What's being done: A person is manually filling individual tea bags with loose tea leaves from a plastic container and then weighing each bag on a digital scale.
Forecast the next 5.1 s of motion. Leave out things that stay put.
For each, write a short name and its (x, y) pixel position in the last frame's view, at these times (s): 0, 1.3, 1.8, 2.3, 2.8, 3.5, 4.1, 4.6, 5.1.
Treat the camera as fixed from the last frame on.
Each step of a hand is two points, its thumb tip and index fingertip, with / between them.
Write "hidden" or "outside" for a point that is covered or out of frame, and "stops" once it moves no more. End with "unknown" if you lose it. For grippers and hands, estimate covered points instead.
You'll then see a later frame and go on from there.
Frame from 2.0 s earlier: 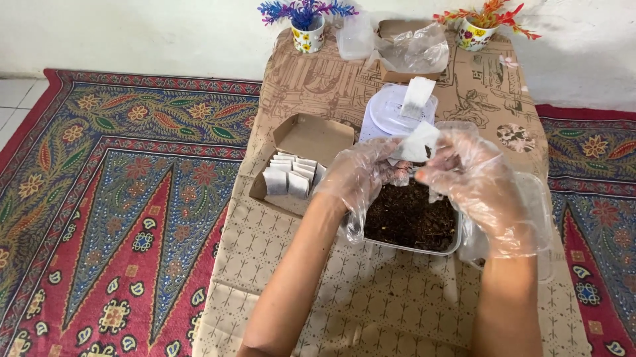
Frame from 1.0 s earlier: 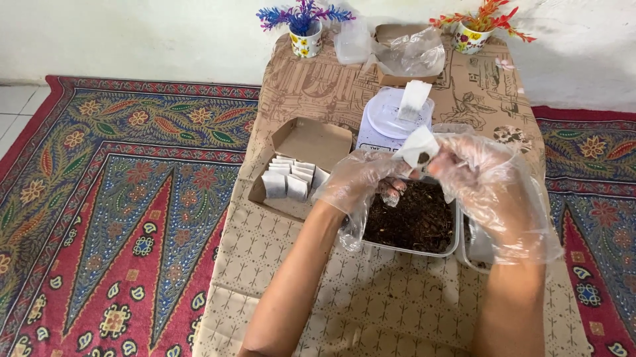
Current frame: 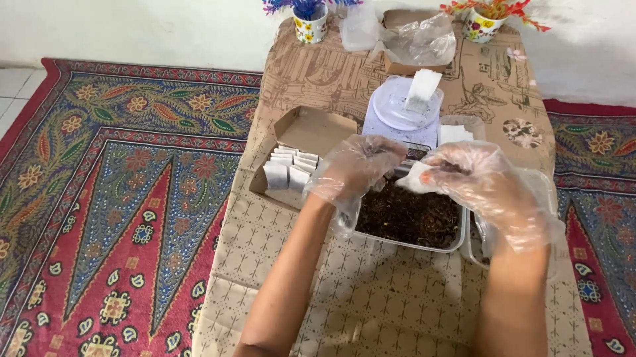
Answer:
white filled tea bag: (417, 178) (425, 146) (416, 154) (436, 152) (412, 162) (431, 136) (430, 128) stops
left hand: (400, 158)/(405, 156) (403, 156)/(423, 169) (409, 188)/(422, 175) (395, 170)/(410, 151) (390, 149)/(398, 140) (435, 170)/(418, 141) (418, 154)/(412, 150) (414, 147)/(405, 144) (419, 147)/(403, 140)
right hand: (427, 168)/(420, 171) (430, 156)/(430, 132) (415, 173)/(412, 147) (433, 164)/(440, 148) (427, 154)/(437, 158) (417, 147)/(416, 141) (417, 149)/(424, 130) (428, 143)/(435, 125) (430, 150)/(443, 126)

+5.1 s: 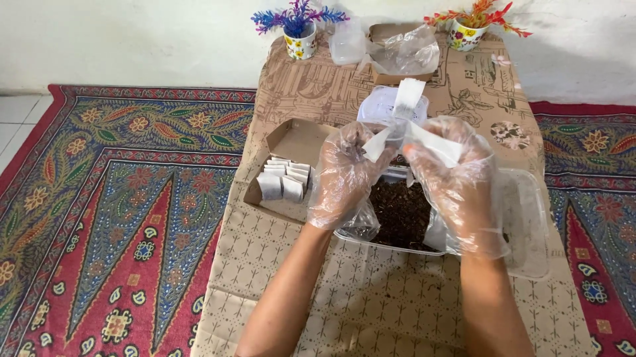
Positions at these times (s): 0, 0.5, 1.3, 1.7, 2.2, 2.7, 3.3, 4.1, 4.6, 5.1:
white filled tea bag: (407, 137) (414, 143) (401, 145) (400, 147) (409, 144) (405, 143) (407, 148) (412, 141) (414, 138) (420, 145)
left hand: (401, 152)/(386, 146) (407, 147)/(393, 151) (404, 136)/(400, 125) (400, 147)/(397, 143) (420, 149)/(408, 144) (440, 140)/(426, 135) (391, 141)/(401, 150) (405, 131)/(403, 133) (401, 154)/(384, 112) (390, 148)/(387, 149)
right hand: (410, 154)/(421, 131) (411, 146)/(416, 134) (409, 158)/(406, 129) (409, 158)/(407, 142) (416, 150)/(423, 141) (399, 150)/(422, 130) (393, 167)/(384, 145) (386, 156)/(385, 142) (407, 148)/(408, 134) (408, 143)/(415, 140)

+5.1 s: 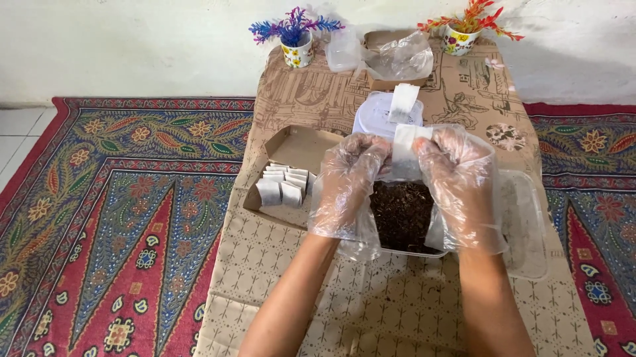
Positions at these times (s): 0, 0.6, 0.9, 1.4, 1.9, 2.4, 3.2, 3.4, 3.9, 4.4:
white filled tea bag: (409, 149) (405, 166) (424, 148) (375, 106) stops
white filled tea bag: (403, 102) (403, 102) (403, 102) (403, 102) (403, 102) (400, 104) (399, 106) (399, 110) (410, 104) (387, 129)
left hand: (383, 153)/(381, 154) (413, 185)/(412, 171) (367, 180)/(375, 179) (346, 174)/(349, 165) (350, 173)/(350, 165) (344, 172)/(348, 164) (347, 172)/(347, 163) (347, 171)/(348, 163) (348, 173)/(349, 165) (367, 160)/(351, 125)
right hand: (401, 148)/(408, 144) (399, 157)/(406, 145) (437, 123)/(441, 113) (386, 93)/(384, 91) (422, 97)/(423, 88) (389, 119)/(399, 118) (392, 106)/(390, 106) (397, 100)/(396, 100) (417, 100)/(420, 93) (403, 126)/(395, 119)

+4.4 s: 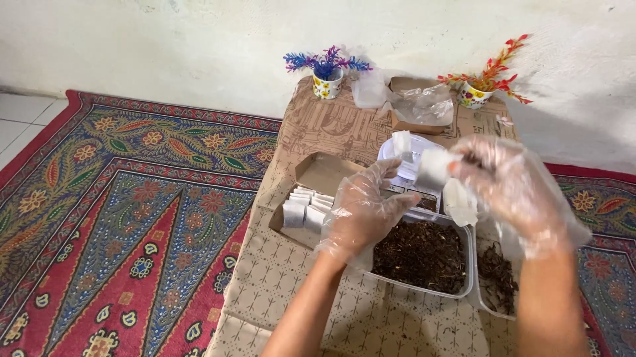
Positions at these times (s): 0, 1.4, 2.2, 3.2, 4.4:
white filled tea bag: (435, 170) (452, 203) (462, 202) (474, 209) (468, 210)
left hand: (419, 196)/(400, 161) (433, 187)/(427, 194) (454, 192)/(442, 182) (453, 194)/(453, 189) (451, 197)/(452, 195)
right hand: (452, 169)/(442, 161) (453, 192)/(463, 193) (455, 190)/(458, 185) (472, 194)/(466, 199) (480, 200)/(480, 182)

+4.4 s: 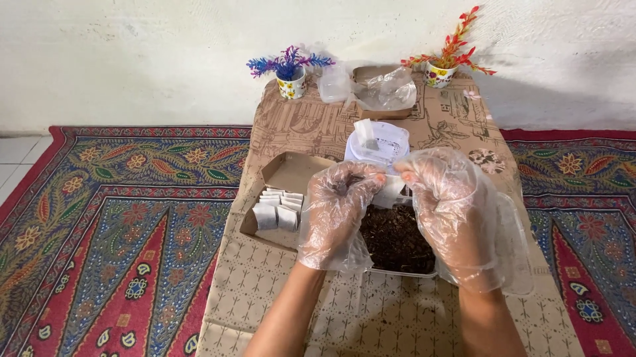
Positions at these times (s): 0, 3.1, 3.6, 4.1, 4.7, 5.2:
empty white tea bag: hidden hidden hidden (427, 177) (401, 197) (381, 186)
left hand: (383, 178)/(384, 176) (375, 168)/(370, 167) (371, 176)/(371, 169) (366, 178)/(372, 170) (398, 197)/(390, 174) (374, 163)/(364, 178)
right hand: (417, 177)/(411, 160) (348, 219)/(347, 210) (440, 171)/(445, 170) (431, 169)/(437, 164) (405, 189)/(409, 186) (380, 206)/(383, 199)

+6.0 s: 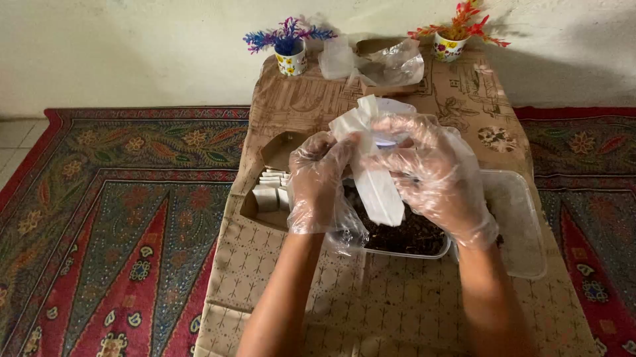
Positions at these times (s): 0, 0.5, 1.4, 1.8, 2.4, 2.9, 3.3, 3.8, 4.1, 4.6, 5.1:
empty white tea bag: (370, 172) (380, 148) (384, 142) (392, 155) (400, 164) (408, 149) (391, 148) (401, 151) (401, 151) (405, 151) (395, 153)
left hand: (354, 138)/(339, 156) (362, 143)/(351, 141) (373, 144)/(370, 167) (357, 146)/(357, 144) (377, 164)/(391, 148) (384, 143)/(382, 145) (386, 150)/(391, 151) (393, 164)/(399, 155) (393, 168)/(392, 161) (398, 170)/(404, 162) (400, 168)/(394, 164)
right hand: (383, 169)/(390, 124) (390, 157)/(394, 155) (382, 161)/(401, 147) (392, 162)/(396, 131) (401, 152)/(408, 129) (423, 144)/(428, 134) (400, 162)/(398, 144) (402, 164)/(405, 149) (406, 163)/(405, 148) (406, 158)/(406, 150) (403, 163)/(401, 147)

